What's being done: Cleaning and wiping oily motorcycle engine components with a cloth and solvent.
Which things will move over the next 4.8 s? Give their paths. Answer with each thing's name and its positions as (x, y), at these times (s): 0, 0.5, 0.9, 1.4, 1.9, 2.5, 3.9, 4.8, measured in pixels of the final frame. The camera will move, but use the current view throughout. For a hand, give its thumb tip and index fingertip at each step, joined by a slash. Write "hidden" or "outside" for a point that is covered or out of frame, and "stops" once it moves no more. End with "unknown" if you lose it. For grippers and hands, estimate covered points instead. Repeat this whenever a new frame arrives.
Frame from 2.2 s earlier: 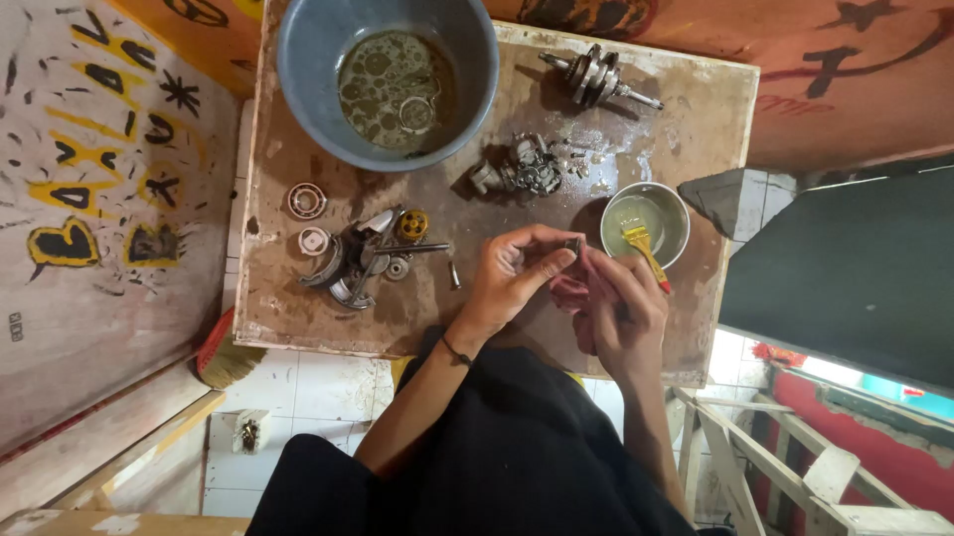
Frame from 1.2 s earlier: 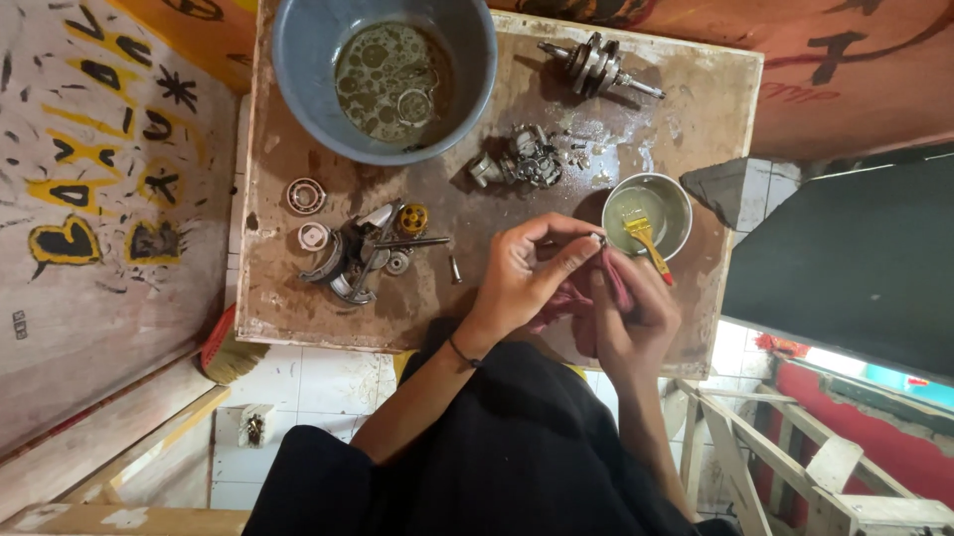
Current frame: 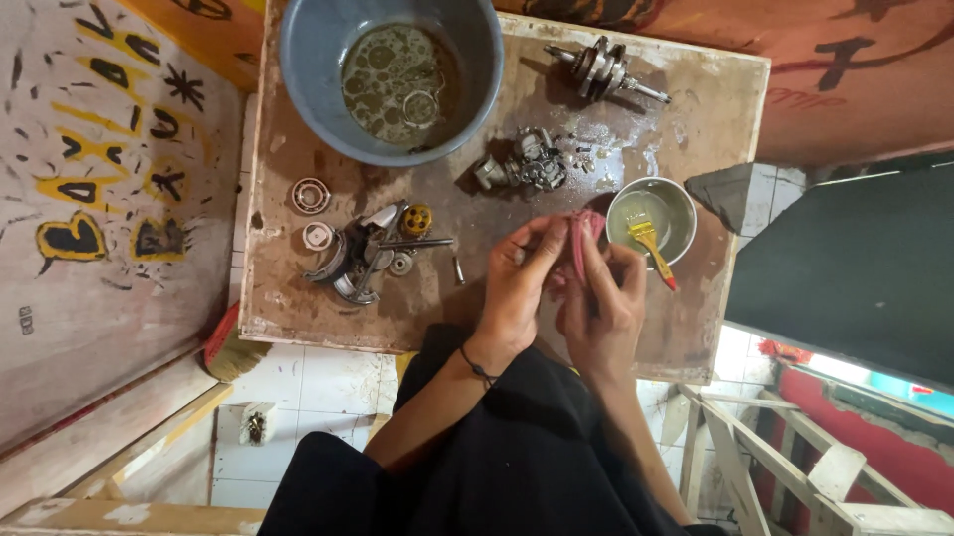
red cloth rag: (581, 253) (573, 258) (554, 253) (563, 256) (567, 250) (585, 254) (600, 255) (604, 243)
left hand: (557, 229)/(574, 225) (560, 227)/(568, 222) (525, 196)/(543, 238) (543, 206)/(559, 251) (548, 214)/(573, 244) (573, 222)/(574, 249) (597, 247)/(610, 233) (605, 219)/(633, 208)
right hand: (573, 273)/(587, 229) (574, 268)/(576, 224) (550, 281)/(551, 239) (557, 283)/(559, 241) (562, 279)/(565, 234) (578, 266)/(586, 221) (614, 258)/(613, 230) (550, 280)/(548, 257)

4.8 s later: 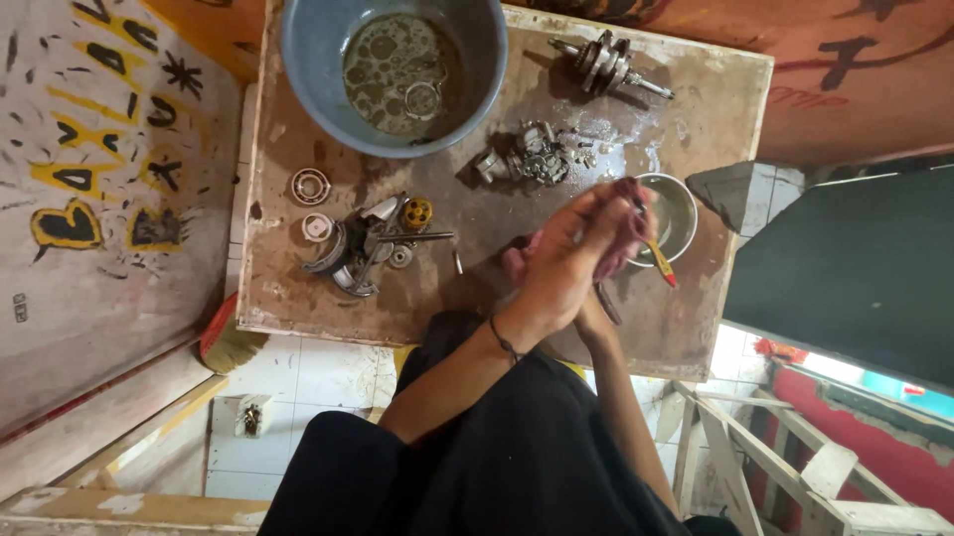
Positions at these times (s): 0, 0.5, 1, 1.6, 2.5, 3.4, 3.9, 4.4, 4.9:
red cloth rag: (614, 235) (635, 252) (613, 236) (648, 245) (625, 252) (631, 272) (646, 278) (656, 274) (608, 279)
small metal ring bushing: hidden hidden hidden hidden hidden (644, 240) (666, 255) (668, 257) hidden
left hand: (621, 209)/(650, 199) (578, 193)/(589, 182) (592, 215)/(603, 201) (644, 250)/(642, 243) (608, 200)/(624, 198) (635, 228)/(629, 233) (653, 277)/(661, 234) (652, 275)/(674, 241) (572, 228)/(584, 204)
right hand: (556, 273)/(555, 250) (709, 251)/(670, 224) (609, 264)/(625, 220) (670, 235)/(644, 243) (650, 262)/(649, 234) (648, 259)/(646, 230) (685, 294)/(663, 232) (676, 263)/(648, 228) (678, 253)/(642, 232)

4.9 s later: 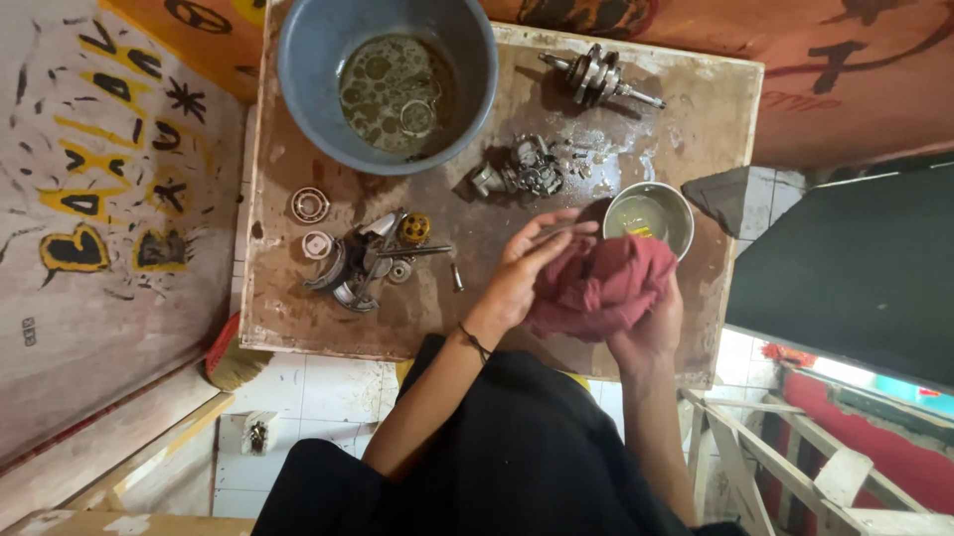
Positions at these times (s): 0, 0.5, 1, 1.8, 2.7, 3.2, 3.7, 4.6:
red cloth rag: (602, 286) (618, 331) (621, 336) (614, 337) (589, 291) (574, 279) (595, 260) (594, 268)
left hand: (563, 237)/(574, 213) (450, 268)/(459, 247) (583, 173)/(598, 162) (576, 179)/(576, 183) (596, 269)/(598, 254) (560, 276)/(557, 260) (598, 275)/(598, 233) (600, 265)/(605, 242)
right hand: (670, 258)/(633, 238) (664, 309)/(633, 296) (672, 327)/(637, 312) (664, 327)/(634, 316) (610, 273)/(596, 254) (610, 267)/(588, 246) (627, 253)/(592, 219) (623, 266)/(613, 234)

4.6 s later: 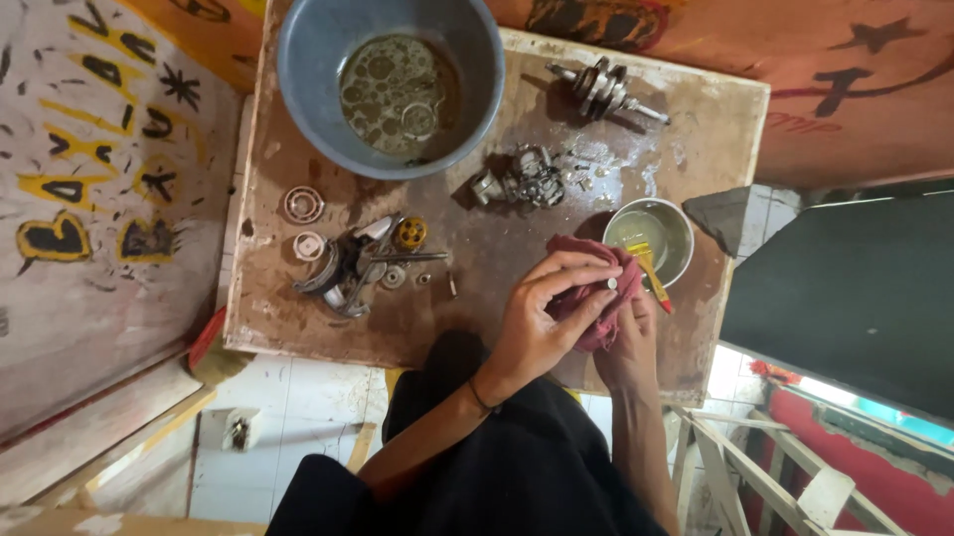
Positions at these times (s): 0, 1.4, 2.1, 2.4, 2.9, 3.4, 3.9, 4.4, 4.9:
red cloth rag: (596, 290) (566, 327) (576, 343) (585, 346) (608, 344) (602, 345) (598, 306) (580, 298) (561, 273)
small silver bolt: (611, 283) hidden hidden hidden hidden hidden hidden hidden (449, 279)
left hand: (608, 293)/(615, 271) (499, 264)/(500, 265) (451, 269)/(438, 275) (533, 219)/(522, 213) (573, 145)/(573, 148) (578, 149)/(581, 152) (622, 219)/(625, 190) (589, 266)/(594, 234) (571, 264)/(580, 232)
right hand: (626, 291)/(617, 257) (604, 313)/(584, 294) (621, 331)/(600, 324) (627, 333)/(597, 322) (647, 341)/(617, 328) (643, 341)/(614, 329) (633, 287)/(611, 275) (604, 269)/(589, 245) (591, 260)/(576, 234)

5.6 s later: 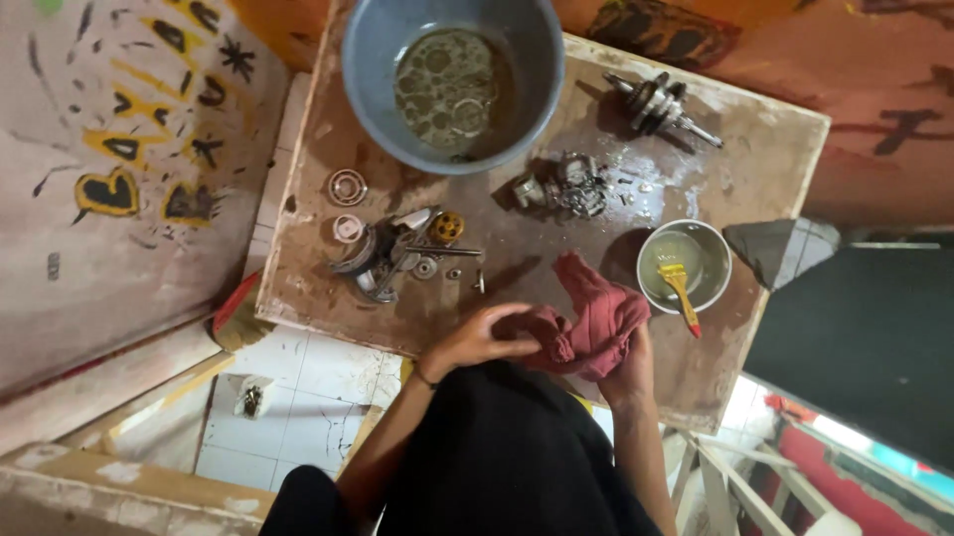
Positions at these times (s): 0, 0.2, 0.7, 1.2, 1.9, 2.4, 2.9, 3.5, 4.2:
red cloth rag: (590, 325) (608, 338) (620, 350) (629, 342) (636, 288) (623, 312) (645, 261) (647, 292) (639, 282)
left hand: (530, 349)/(532, 309) (541, 280)/(542, 274) (632, 175)/(635, 178) (646, 180)/(649, 177) (654, 290)/(662, 279) (563, 277)/(570, 275) (655, 285)/(665, 259) (634, 268)/(635, 255) (620, 282)/(622, 207)
right hand: (641, 309)/(606, 289) (656, 327)/(621, 304) (667, 344)/(635, 326) (680, 335)/(649, 317) (668, 281)/(648, 259) (681, 292)/(661, 259) (671, 284)/(656, 260) (652, 292)/(649, 264) (681, 296)/(666, 255)

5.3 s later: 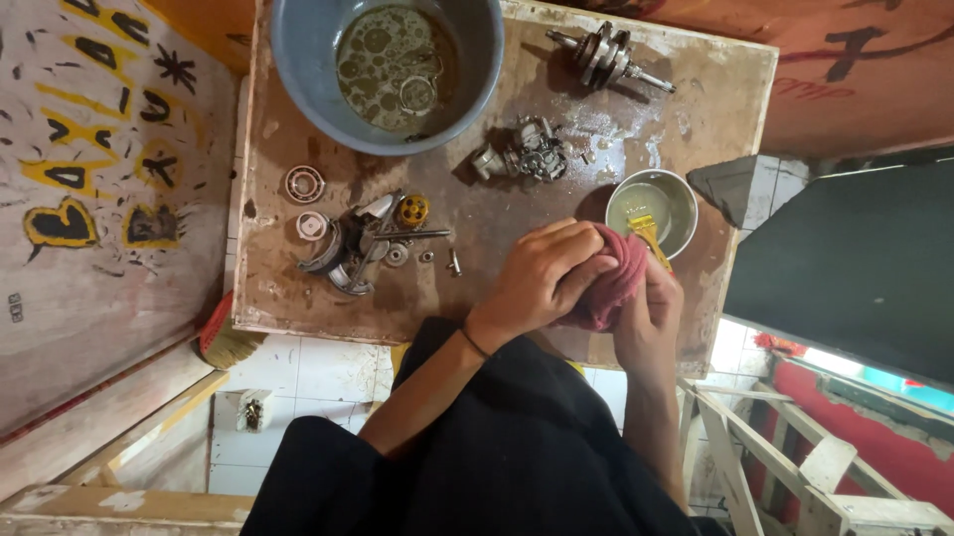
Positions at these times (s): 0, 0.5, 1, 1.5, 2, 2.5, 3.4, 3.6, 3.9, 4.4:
red cloth rag: (614, 274) (595, 258) (595, 271) (598, 272) (595, 277) (603, 282) (602, 268) (602, 257) (593, 287) (606, 256)
left hand: (616, 260)/(593, 255) (569, 254)/(569, 217) (566, 262)/(567, 228) (598, 296)/(600, 266) (598, 283)/(589, 270) (562, 258)/(556, 219) (599, 253)/(581, 260) (607, 267)/(580, 266) (604, 280)/(585, 275) (615, 264)/(595, 260)
right hand: (627, 266)/(612, 244) (618, 265)/(617, 224) (616, 276)/(613, 240) (610, 288)/(606, 258) (602, 284)/(592, 266) (624, 270)/(596, 249) (606, 279)/(606, 246) (609, 274)/(605, 247) (608, 275)/(591, 259) (615, 271)/(602, 263)

